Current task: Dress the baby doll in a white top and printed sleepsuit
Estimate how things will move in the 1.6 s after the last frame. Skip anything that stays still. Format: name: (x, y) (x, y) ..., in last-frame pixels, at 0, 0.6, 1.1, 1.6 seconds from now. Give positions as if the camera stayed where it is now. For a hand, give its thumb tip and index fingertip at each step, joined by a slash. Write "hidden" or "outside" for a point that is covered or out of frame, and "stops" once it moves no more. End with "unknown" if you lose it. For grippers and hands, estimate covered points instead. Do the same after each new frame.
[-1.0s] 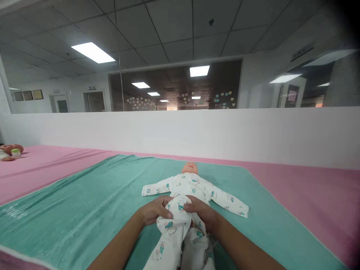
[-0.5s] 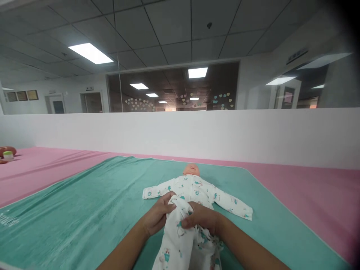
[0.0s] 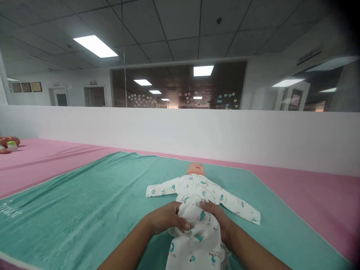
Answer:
left hand: (191, 227)/(195, 221) (193, 237)/(197, 227) (187, 200)/(199, 206) (188, 215)/(197, 203)
right hand: (199, 203)/(186, 213) (201, 213)/(187, 214) (205, 254)/(184, 233) (201, 218)/(185, 217)

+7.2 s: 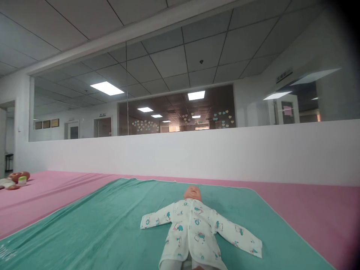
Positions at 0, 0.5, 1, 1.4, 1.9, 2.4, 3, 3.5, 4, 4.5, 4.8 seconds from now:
printed white baby pants: hidden hidden outside outside outside outside outside outside outside outside (195, 268)
printed white baby top: (190, 227) (190, 227) (190, 227) (190, 227) (190, 227) (191, 217) (185, 223) (191, 224) (187, 220) stops
left hand: (195, 190)/(204, 189) (204, 190)/(208, 185) unknown

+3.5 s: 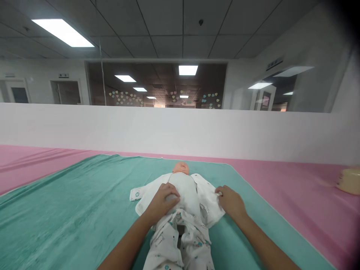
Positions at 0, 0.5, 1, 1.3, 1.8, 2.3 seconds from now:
printed white baby pants: (180, 241) (180, 243) (181, 236) (186, 227) (183, 226) (181, 215)
baby doll: (181, 208) (181, 208) (181, 208) (181, 208) (181, 208) (181, 195)
left hand: (178, 199)/(180, 199) (176, 238)/(179, 230) (177, 197)/(176, 199) (177, 198)/(177, 196) (171, 195)/(173, 194) (173, 181)/(170, 184)
right hand: (223, 196)/(215, 194) (186, 222)/(188, 223) (193, 212)/(192, 215) (193, 189)/(194, 193) (194, 192)/(189, 185) (191, 180)/(190, 181)

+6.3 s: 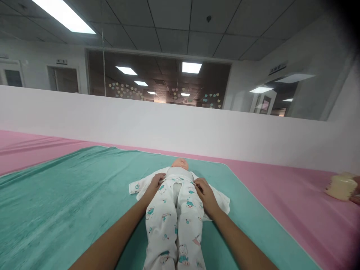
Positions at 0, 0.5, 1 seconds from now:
left hand: (165, 183)/(165, 180) (166, 169)/(163, 175) (164, 175)/(165, 173)
right hand: (196, 185)/(194, 188) (192, 177)/(192, 183) (192, 176)/(194, 182)

